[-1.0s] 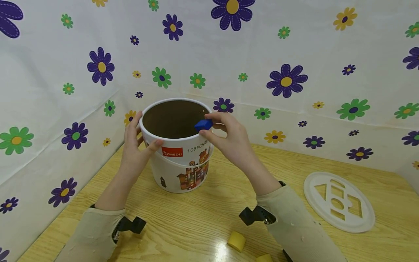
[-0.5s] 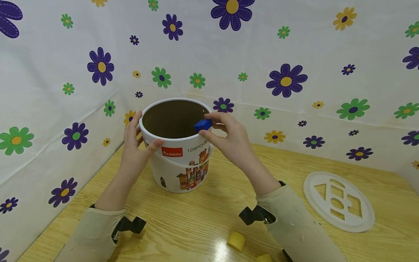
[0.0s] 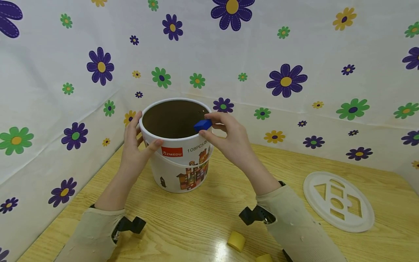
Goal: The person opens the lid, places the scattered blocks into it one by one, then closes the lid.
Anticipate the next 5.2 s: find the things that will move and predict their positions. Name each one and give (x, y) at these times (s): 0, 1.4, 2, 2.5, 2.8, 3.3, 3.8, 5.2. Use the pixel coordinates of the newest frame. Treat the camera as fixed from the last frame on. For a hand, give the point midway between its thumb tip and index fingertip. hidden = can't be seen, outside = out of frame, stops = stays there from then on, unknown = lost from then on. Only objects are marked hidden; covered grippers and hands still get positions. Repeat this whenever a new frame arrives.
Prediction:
yellow cylinder block: (236, 241) (236, 241) (236, 241) (236, 241) (237, 241) (236, 242) (231, 238) (205, 125)
right hand: (205, 124) (219, 153) (230, 201) (232, 234) (232, 240) (231, 241) (228, 235) (208, 128)

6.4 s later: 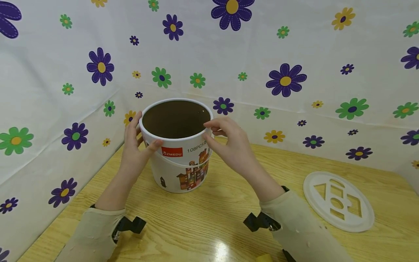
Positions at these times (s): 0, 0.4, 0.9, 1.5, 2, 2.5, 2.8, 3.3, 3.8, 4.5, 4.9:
yellow cylinder block: (264, 259) (264, 259) (264, 259) (264, 259) (264, 259) (264, 259) (264, 259) (264, 258) (263, 256) (251, 240) (242, 210)
right hand: (206, 132) (211, 139) (220, 160) (238, 188) (249, 211) (257, 237) (260, 248) (259, 256) (259, 258) (247, 239) (239, 210)

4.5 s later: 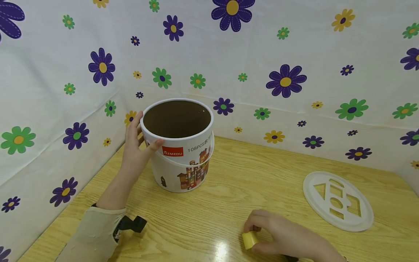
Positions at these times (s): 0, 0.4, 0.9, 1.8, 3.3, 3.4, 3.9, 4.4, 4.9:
yellow cylinder block: (250, 239) (241, 209) (222, 160) (192, 123) hidden hidden hidden hidden hidden
right hand: (246, 238) (239, 210) (222, 162) (194, 123) (230, 162) (238, 170) (266, 206) (282, 243) (281, 247)

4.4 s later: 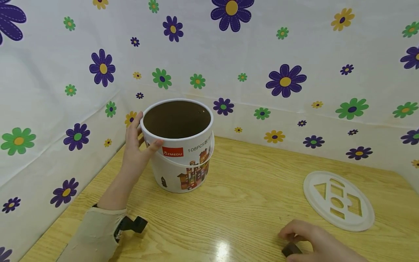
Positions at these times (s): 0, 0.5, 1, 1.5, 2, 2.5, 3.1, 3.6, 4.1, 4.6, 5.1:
dark brown block: (292, 250) (289, 250) (275, 237) (265, 225) (257, 218) (246, 202) (214, 138) (200, 121) hidden hidden hidden
right hand: (282, 242) (282, 247) (267, 237) (262, 227) (254, 217) (245, 200) (217, 142) (199, 122) (200, 126) (204, 123) (208, 127)

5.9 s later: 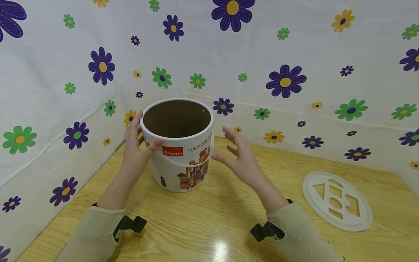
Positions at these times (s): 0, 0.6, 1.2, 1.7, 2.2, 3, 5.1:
right hand: (218, 140) (213, 147) (222, 160) (248, 169) (276, 174) (327, 182) unknown

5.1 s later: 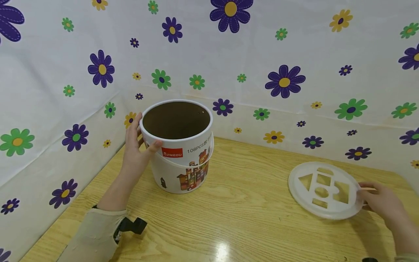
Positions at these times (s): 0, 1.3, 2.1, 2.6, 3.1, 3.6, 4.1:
white shape-sorter lid: hidden (267, 155) (192, 115) (180, 116) (176, 119) stops

